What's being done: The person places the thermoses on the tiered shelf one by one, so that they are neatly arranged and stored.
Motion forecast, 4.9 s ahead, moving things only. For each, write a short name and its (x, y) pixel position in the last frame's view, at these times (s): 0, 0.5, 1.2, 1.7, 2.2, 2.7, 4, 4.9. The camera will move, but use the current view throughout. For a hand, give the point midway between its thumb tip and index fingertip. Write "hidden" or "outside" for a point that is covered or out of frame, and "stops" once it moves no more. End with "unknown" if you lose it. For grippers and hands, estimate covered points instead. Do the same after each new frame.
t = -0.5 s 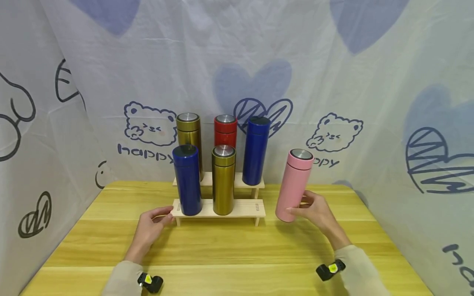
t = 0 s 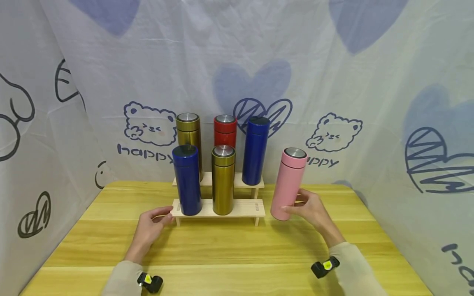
pink thermos: (288, 184) (284, 183) (276, 181) (272, 180) (267, 179) (261, 179) (255, 179) (254, 180)
right hand: (281, 196) (277, 196) (270, 194) (266, 193) (262, 193) (257, 192) (252, 192) (251, 192)

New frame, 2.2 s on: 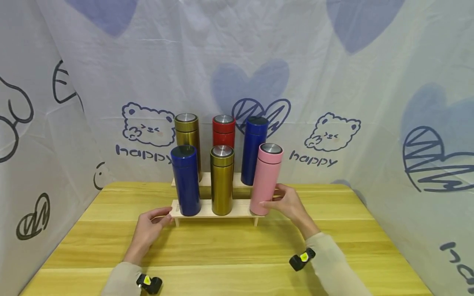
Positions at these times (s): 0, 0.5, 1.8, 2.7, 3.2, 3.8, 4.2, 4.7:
pink thermos: (266, 179) (260, 179) (254, 179) stops
right hand: (261, 192) (256, 192) (251, 192) (250, 192) (250, 192) (250, 192) (250, 192) (255, 191)

